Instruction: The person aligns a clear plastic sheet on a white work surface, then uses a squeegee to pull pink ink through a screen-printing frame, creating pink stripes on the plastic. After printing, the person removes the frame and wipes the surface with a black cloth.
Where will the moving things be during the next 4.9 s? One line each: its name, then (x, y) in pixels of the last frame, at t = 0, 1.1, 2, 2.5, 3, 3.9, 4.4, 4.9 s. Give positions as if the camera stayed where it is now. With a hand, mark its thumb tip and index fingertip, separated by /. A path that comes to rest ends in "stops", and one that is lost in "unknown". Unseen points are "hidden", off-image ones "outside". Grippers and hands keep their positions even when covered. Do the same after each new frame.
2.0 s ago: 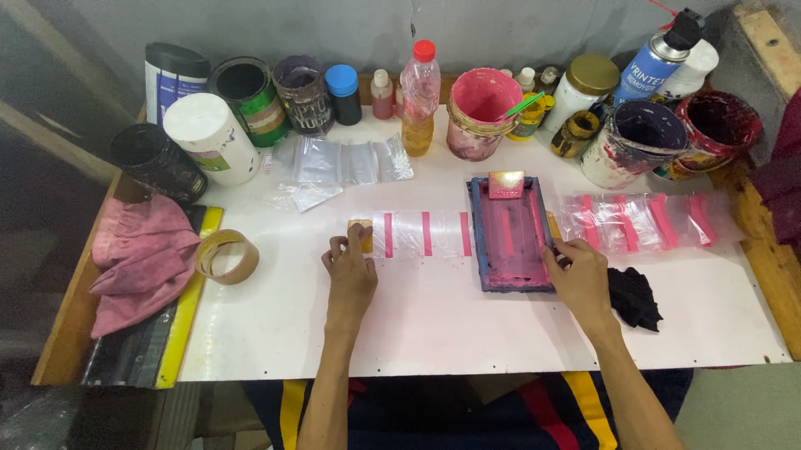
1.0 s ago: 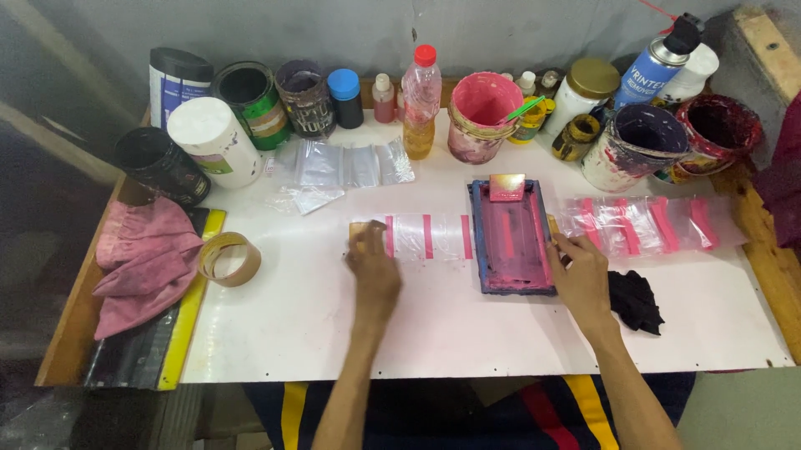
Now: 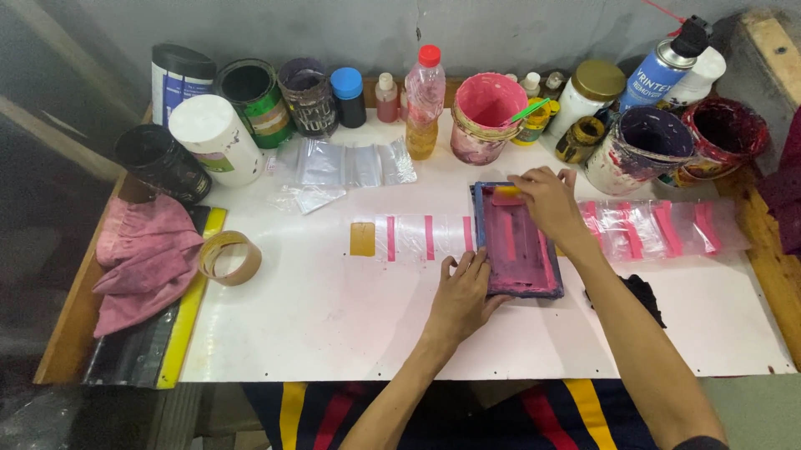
small yellow squeegee: (507, 194) (515, 207) (510, 229) (513, 276) (508, 205) (511, 280) (514, 203) (524, 277)
right hand: (518, 191)/(510, 183) (527, 208)/(518, 208) (519, 228)/(512, 233) (532, 284)/(516, 282) (521, 209)/(507, 207) (529, 284)/(516, 286) (527, 201)/(518, 206) (543, 282)/(531, 286)

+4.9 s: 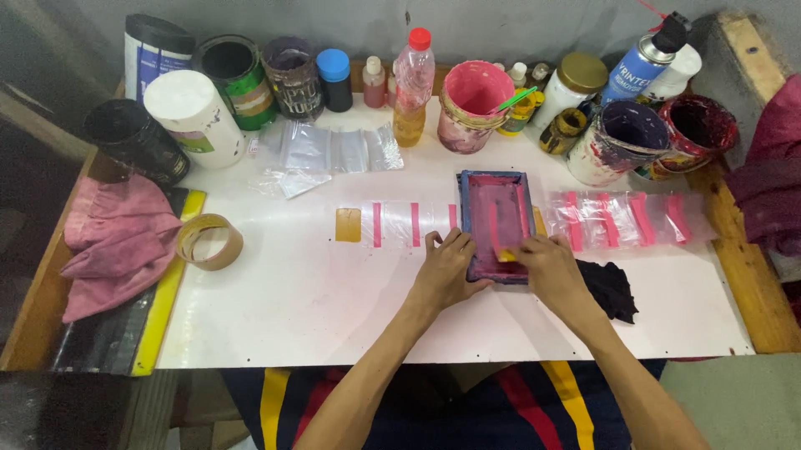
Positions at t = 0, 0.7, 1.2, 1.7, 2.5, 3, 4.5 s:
blue screen-printing frame: (497, 226) (498, 228) (493, 225) (494, 228) (502, 230) (506, 231) (337, 243)
small yellow squeegee: (509, 256) (491, 185) (490, 249) (492, 248) (501, 181) (260, 201) (260, 201)
left hand: (487, 285)/(473, 253) (486, 285)/(473, 256) (482, 285)/(470, 254) (482, 286)/(470, 253) (488, 287)/(475, 255) (484, 267)/(473, 244) (300, 257)/(300, 258)
right hand: (526, 260)/(516, 265) (505, 185)/(493, 187) (502, 255)/(496, 254) (507, 246)/(493, 245) (504, 180)/(494, 168) (540, 214)/(538, 197) (371, 264)/(373, 262)

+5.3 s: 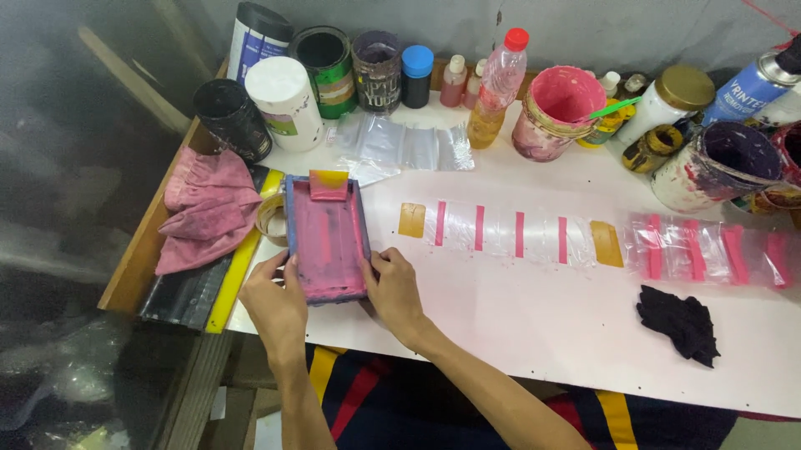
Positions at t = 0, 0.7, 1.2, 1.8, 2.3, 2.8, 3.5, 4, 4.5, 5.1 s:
plastic sheet with pink stripes: (507, 233) (507, 233) (503, 232) (507, 232) (509, 234) (510, 231) (513, 230) (599, 249) (722, 264) (720, 255)
left hand: (291, 261)/(285, 254) (408, 228)/(407, 211) (419, 225)/(436, 189) (418, 218)/(434, 198) (430, 210)/(437, 205) (432, 216)/(434, 206) (435, 212)/(433, 193) (499, 228)/(512, 217) (640, 244)/(646, 233) (649, 233)/(658, 229)
right hand: (362, 262)/(366, 258) (512, 244)/(509, 233) (579, 230)/(579, 211) (598, 226)/(595, 222) (610, 230)/(605, 225) (602, 242)/(610, 224) (607, 242)/(626, 223) (719, 267)/(706, 256) outside outside

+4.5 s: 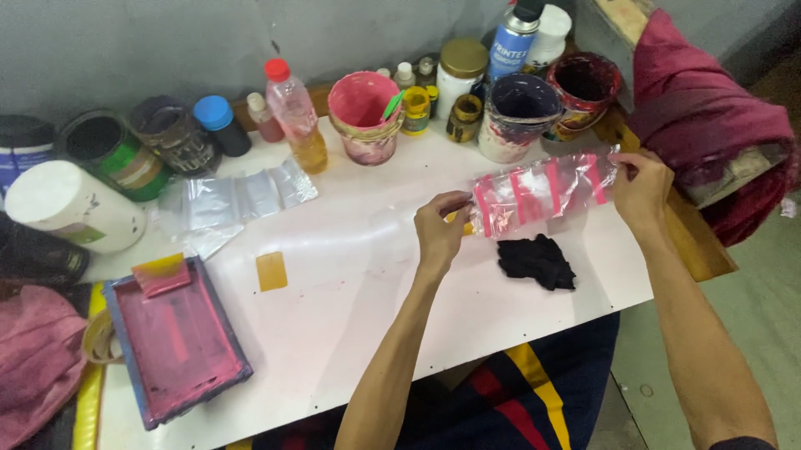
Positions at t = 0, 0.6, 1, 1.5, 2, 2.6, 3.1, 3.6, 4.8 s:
plastic sheet with pink stripes: (544, 193) (546, 182) (527, 181) stops
black cloth: (536, 261) (536, 261) (536, 261) (413, 240) (310, 252) (312, 238) (405, 213) (411, 187) (270, 252)
left hand: (470, 208)/(471, 196) (476, 193)/(483, 186) (427, 196)/(421, 181) (318, 221)/(330, 219) (237, 243)/(275, 243) (220, 259)/(240, 254) (267, 244)/(273, 237) (265, 240)/(270, 234) (235, 250)/(250, 242)
right hand: (623, 165)/(609, 156) (625, 159)/(609, 142) (557, 235)/(547, 228) (420, 259)/(403, 237) (309, 282)/(296, 266) (324, 253)/(314, 237) (413, 226)/(403, 208) (406, 199)/(413, 180) (287, 280)/(283, 278)

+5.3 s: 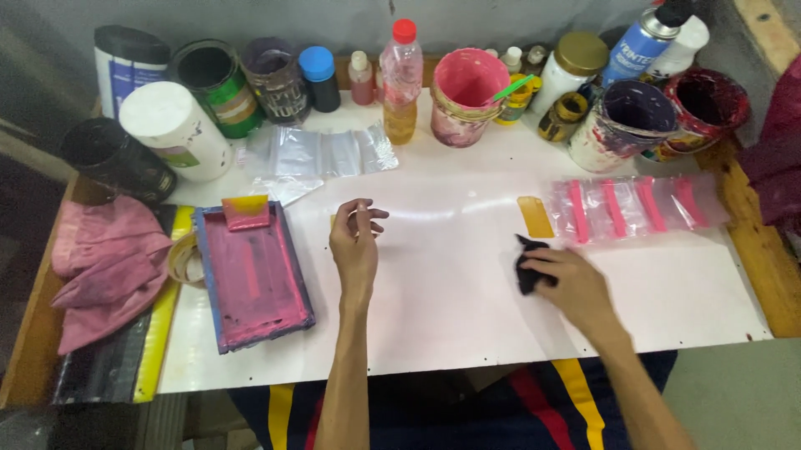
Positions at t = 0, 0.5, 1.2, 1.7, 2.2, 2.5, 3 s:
black cloth: (532, 265) (613, 270) stops
clear plastic sheet: (328, 154) (328, 154) (338, 143) (334, 145) (332, 149) (375, 146) (439, 200)
left hand: (361, 208)/(371, 204) (370, 207)/(383, 214) (415, 224)/(410, 214) (415, 223)/(411, 218) (376, 186)/(392, 181) (335, 148)/(341, 142) (369, 190)/(363, 183)
right hand: (541, 282)/(525, 266) (522, 245)/(515, 238) (399, 148)/(405, 148) (402, 146)/(406, 144) (388, 131)/(392, 127) (413, 158)/(418, 149) (509, 214)/(515, 201)

